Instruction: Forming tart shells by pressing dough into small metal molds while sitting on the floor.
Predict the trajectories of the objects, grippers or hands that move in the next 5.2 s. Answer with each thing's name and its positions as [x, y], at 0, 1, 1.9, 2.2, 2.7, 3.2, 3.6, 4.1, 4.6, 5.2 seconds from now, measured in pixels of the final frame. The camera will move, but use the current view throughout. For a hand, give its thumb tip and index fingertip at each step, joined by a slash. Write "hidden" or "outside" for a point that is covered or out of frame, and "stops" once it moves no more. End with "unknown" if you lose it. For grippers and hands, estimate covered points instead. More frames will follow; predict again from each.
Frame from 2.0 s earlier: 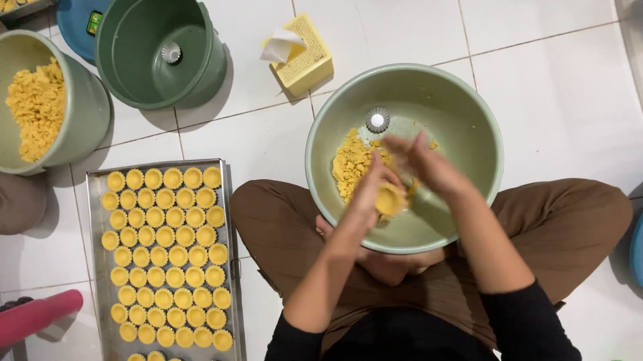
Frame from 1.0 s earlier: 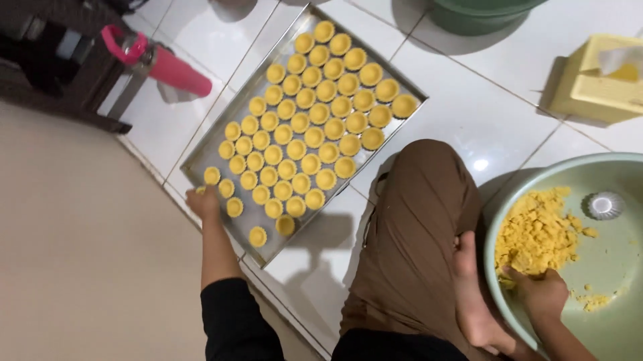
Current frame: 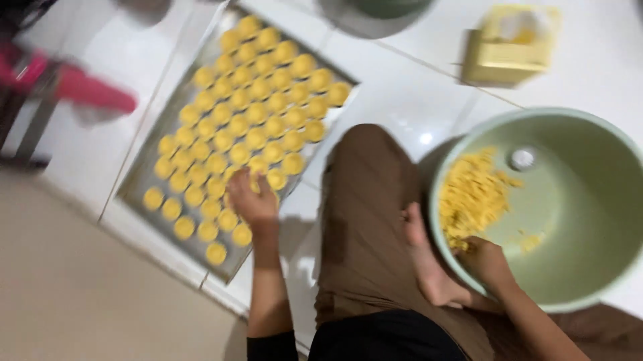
fluted metal tart mold: [522, 158] [535, 162] [478, 169] [480, 171] [469, 161] [484, 193] [495, 209] [510, 204] [529, 199] [547, 211]
lump of yellow dough: hidden [541, 267] [545, 258] [547, 255] [548, 242] [548, 231] [563, 239] [547, 219] [530, 199] hidden
left hand: [264, 178]/[252, 173] [542, 154]/[540, 149] [477, 141]/[491, 150] [477, 146]/[490, 156] [464, 133]/[479, 140] [484, 167]/[493, 175] [497, 185]/[500, 193] [506, 183]/[510, 194] [539, 157]/[539, 189] [554, 210]/[551, 197]
right hand: [455, 256]/[463, 247] [557, 265]/[539, 240] [481, 249]/[485, 245] [540, 240]/[534, 240] [472, 195]/[483, 185] [557, 220]/[551, 212] [556, 224]/[562, 215] [520, 202]/[511, 190] [543, 215]/[548, 211] [546, 220]/[561, 211]

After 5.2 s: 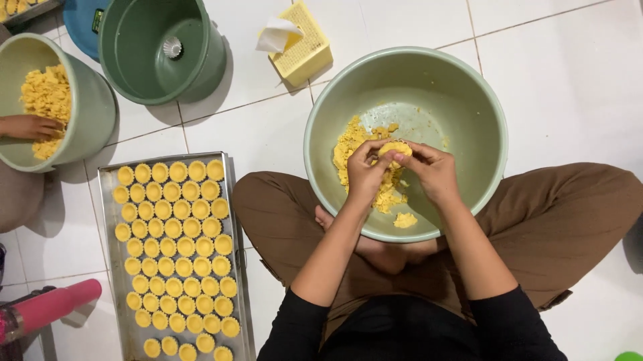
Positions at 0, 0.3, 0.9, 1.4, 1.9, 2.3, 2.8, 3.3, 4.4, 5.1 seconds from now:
left hand: [394, 149]/[388, 140] [404, 157]/[392, 136] [402, 157]/[396, 143] [403, 157]/[400, 144] [389, 154]/[386, 145] [392, 157]/[387, 149] [392, 156]/[389, 153] [393, 157]/[385, 158] [392, 155]/[382, 157] [390, 160]/[379, 160]
right hand: [396, 159]/[404, 144] [403, 156]/[409, 140] [403, 159]/[407, 144] [400, 163]/[404, 153] [394, 169]/[398, 157] [395, 166]/[397, 160] [396, 164]/[398, 156] [395, 164]/[394, 159] [394, 163]/[397, 159] [392, 168]/[398, 146]

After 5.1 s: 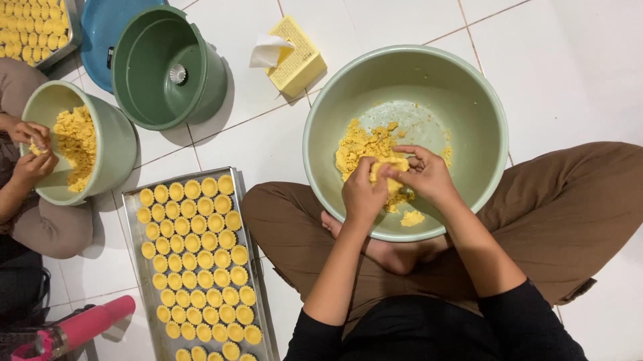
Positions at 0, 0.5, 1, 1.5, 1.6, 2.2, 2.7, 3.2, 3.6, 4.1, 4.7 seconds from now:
fluted metal tart mold: [388, 170] [389, 176] [388, 171] [358, 165] [354, 161] [349, 149] [347, 148] [356, 155] [380, 158] [389, 168] [384, 166]
large pale green basin: [405, 142] [405, 142] [405, 142] [402, 145] [404, 145] [392, 150] [397, 156] [390, 157] [399, 148] stops
left hand: [387, 168]/[377, 169] [386, 171]/[377, 168] [391, 169]/[384, 171] [356, 160]/[341, 161] [353, 158]/[339, 157] [341, 154]/[338, 141] [341, 153]/[339, 141] [352, 155]/[348, 142] [375, 156]/[369, 150] [389, 168]/[377, 163] [383, 166]/[380, 162]
right hand: [390, 175]/[394, 153] [391, 175]/[399, 146] [392, 174]/[401, 148] [415, 245]/[411, 219] [416, 240]/[415, 230] [422, 238]/[407, 220] [423, 239]/[406, 223] [416, 246]/[405, 234] [404, 183]/[412, 153] [391, 171]/[402, 149] [393, 175]/[404, 151]

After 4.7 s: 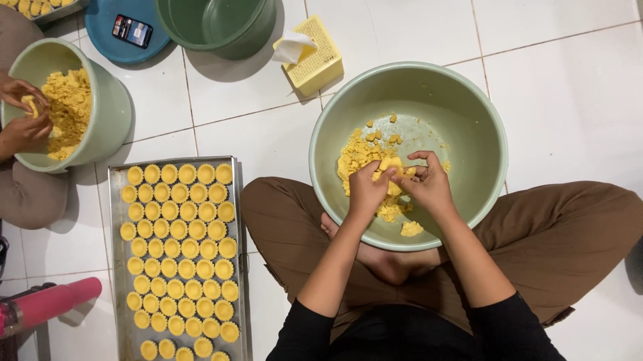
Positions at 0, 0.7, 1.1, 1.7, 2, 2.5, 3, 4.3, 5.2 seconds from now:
left hand: [390, 171]/[387, 167] [388, 179]/[390, 168] [395, 172]/[392, 157] [394, 175]/[395, 160] [399, 172]/[398, 163] [393, 172]/[395, 166] [397, 171]/[396, 147] [399, 169]/[402, 186] [347, 149]/[396, 145]
right hand: [399, 180]/[412, 158] [389, 183]/[383, 158] [404, 176]/[407, 151] [405, 170]/[399, 157] [404, 177]/[409, 152] [387, 190]/[379, 164] [406, 168]/[404, 151] [393, 131]/[380, 148] [432, 143]/[420, 132]

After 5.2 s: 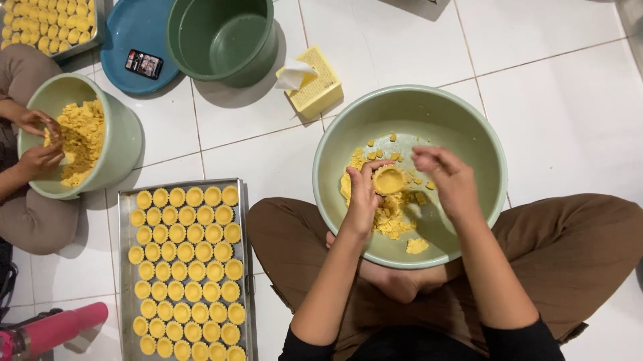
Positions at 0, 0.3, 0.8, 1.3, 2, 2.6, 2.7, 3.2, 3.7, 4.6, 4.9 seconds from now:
fluted metal tart mold: [389, 180] [392, 185] [395, 184] [401, 197] [391, 191] [347, 207] [350, 206] [416, 222] [410, 240] [385, 244] [382, 249]
clear plastic bin of molds: outside outside outside outside outside outside outside [630, 62] [534, 60] [431, 40] [395, 35]
left hand: [344, 168]/[392, 163] [345, 170]/[395, 161] [388, 192]/[398, 161] [397, 188]/[401, 175] [396, 190]/[392, 177] [341, 193]/[351, 196] [343, 191]/[352, 195] [432, 218]/[427, 219] [417, 230]/[424, 237] [401, 248]/[398, 252] [400, 239]/[393, 252]
right hand: [426, 160]/[414, 150] [399, 177]/[404, 166] [403, 177]/[407, 167] [406, 182]/[408, 183] [468, 158]/[463, 156] outside outside [595, 153]/[603, 152] [500, 131]/[503, 128] [455, 114]/[454, 108] [426, 109]/[427, 101]

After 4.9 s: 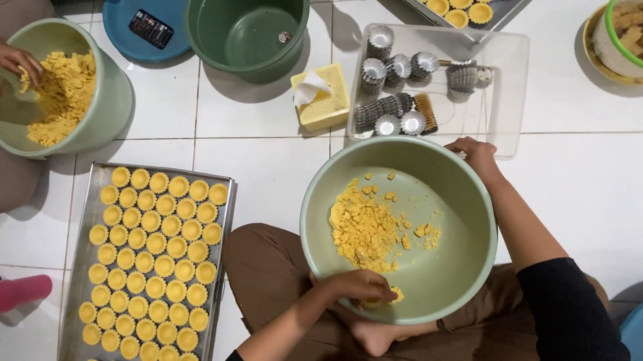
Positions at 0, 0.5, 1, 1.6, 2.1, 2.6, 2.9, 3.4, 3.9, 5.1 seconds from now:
fluted metal tart mold: [374, 299] [381, 252] [387, 232] [389, 245] [389, 245] [389, 248] [397, 264] [399, 245] [400, 261] hidden
clear plastic bin of molds: [439, 90] [428, 101] stops
left hand: [394, 294]/[383, 303] [381, 249]/[384, 237] [387, 233]/[385, 219] [382, 242]/[383, 235] [390, 242]/[390, 231] [386, 241]/[383, 233] [374, 229]/[404, 244] [365, 220]/[387, 231] [369, 212]/[399, 215] [369, 219]/[398, 237]
right hand: [444, 162]/[446, 154] [461, 150]/[451, 136] [395, 242]/[402, 226] [393, 246]/[397, 233] [397, 244]/[400, 234] [423, 226]/[409, 226] [408, 217]/[379, 226] [471, 210]/[419, 204] [410, 205]/[383, 214] [387, 232]/[369, 212]

